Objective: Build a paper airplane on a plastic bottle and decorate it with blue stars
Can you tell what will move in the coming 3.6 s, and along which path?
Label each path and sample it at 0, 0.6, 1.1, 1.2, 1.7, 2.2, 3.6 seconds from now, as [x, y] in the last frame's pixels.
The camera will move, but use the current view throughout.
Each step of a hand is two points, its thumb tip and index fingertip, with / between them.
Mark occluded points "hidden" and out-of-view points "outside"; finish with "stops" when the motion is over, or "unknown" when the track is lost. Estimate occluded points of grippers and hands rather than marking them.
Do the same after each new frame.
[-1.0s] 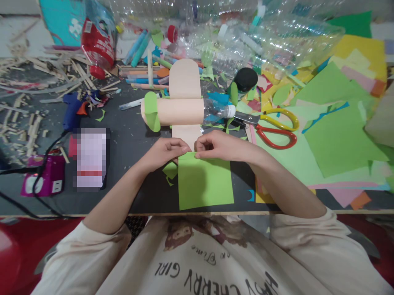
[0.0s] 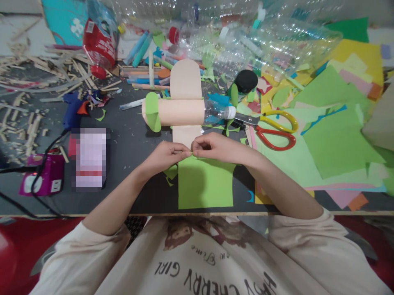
light green paper sheet: [206, 182] [205, 172] [214, 168] [218, 167] [218, 141] [220, 143] [203, 117]
left hand: [192, 154]/[186, 161] [187, 148]/[182, 154] [191, 157]/[182, 162] [194, 163]/[183, 167] [191, 149]/[181, 154] [185, 145]/[178, 145] [186, 142]/[181, 143]
right hand: [194, 153]/[197, 157] [214, 144]/[219, 148] [226, 134]/[234, 137] [225, 132]/[234, 135] [224, 123]/[223, 117] [225, 125]/[217, 126] [277, 138]/[265, 122]

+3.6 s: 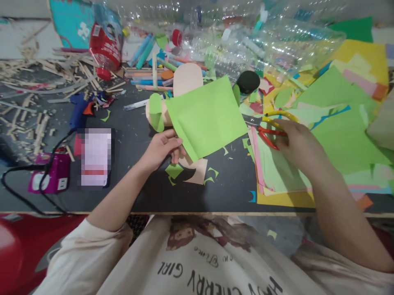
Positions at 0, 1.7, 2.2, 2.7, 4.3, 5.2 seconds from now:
light green paper sheet: [206, 117] [199, 84] [199, 94] [200, 93] [201, 109] [207, 110]
red and yellow scissors: [266, 128] hidden [237, 177] [237, 178] [233, 183] hidden
left hand: [189, 142]/[184, 143] [183, 137]/[175, 134] [185, 138]/[177, 137] [186, 139]/[177, 137] [189, 140]/[177, 121] [191, 143]/[179, 120]

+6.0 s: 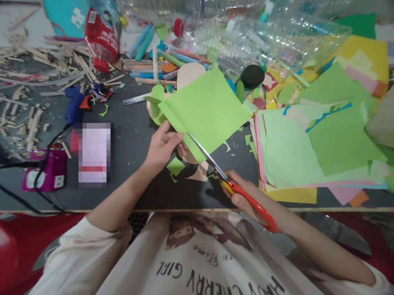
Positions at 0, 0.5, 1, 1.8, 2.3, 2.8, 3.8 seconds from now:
light green paper sheet: [206, 112] [208, 117] [209, 118] [212, 120] [213, 126] [231, 147] [231, 160]
narrow green paper strip: hidden hidden hidden hidden [184, 154] [184, 165] [190, 171]
red and yellow scissors: [227, 181] [224, 180] [221, 180] [220, 180] [243, 184] [267, 188] [257, 171]
left hand: [187, 135]/[185, 120] [192, 140]/[183, 121] [194, 140]/[185, 124] [192, 141]/[177, 115] [189, 139]/[185, 133] [195, 154]/[201, 139] [198, 161]/[207, 144]

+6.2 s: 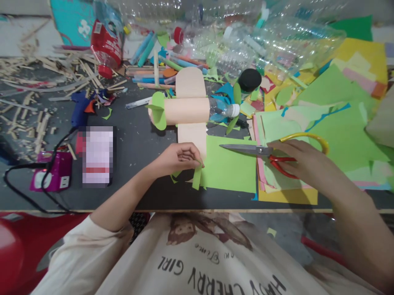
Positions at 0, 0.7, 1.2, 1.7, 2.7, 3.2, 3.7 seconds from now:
narrow green paper strip: [198, 175] [200, 157] [230, 108] hidden hidden hidden hidden
red and yellow scissors: [273, 153] [282, 145] stops
blue hot glue gun: [81, 106] [81, 106] [83, 102] [118, 108] [176, 118] [178, 119] [173, 118]
bottle airplane with peach paper wings: [191, 111] [191, 111] [193, 110] [198, 108] [206, 115] stops
left hand: [203, 169]/[196, 163] [204, 158]/[195, 157] [101, 104]/[74, 111] unknown
right hand: [278, 157]/[266, 147] [204, 162]/[192, 169] [219, 121]/[215, 95] [220, 126]/[219, 100] [227, 130]/[228, 103] stops

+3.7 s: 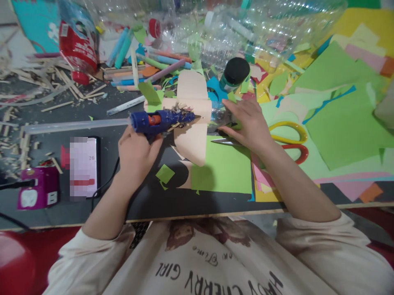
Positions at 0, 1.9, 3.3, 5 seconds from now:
blue hot glue gun: [158, 122] [121, 111] [140, 115] [90, 101]
bottle airplane with peach paper wings: [191, 114] [192, 107] stops
left hand: [157, 136]/[150, 135] [135, 130]/[120, 119] [145, 132]/[136, 128] [109, 105]/[107, 112]

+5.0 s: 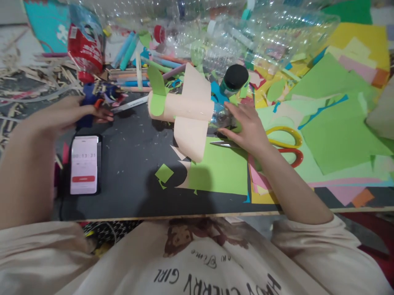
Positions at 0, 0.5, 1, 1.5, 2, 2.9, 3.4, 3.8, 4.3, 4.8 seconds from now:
narrow green paper strip: hidden hidden hidden [224, 94] [226, 80] [183, 121] [184, 120] [187, 119] stops
blue hot glue gun: [94, 100] [87, 101] [81, 101] [73, 110] stops
bottle airplane with peach paper wings: [191, 108] [191, 108] [191, 112] [184, 112] stops
right hand: [216, 130]/[217, 102] [217, 129]/[218, 101] [216, 128]/[217, 101] [211, 125]/[207, 99] [225, 88]/[232, 78] [181, 117]/[183, 120] [184, 115]/[184, 117] [197, 112]/[198, 114] [198, 112]/[198, 113] [201, 115]/[209, 112]

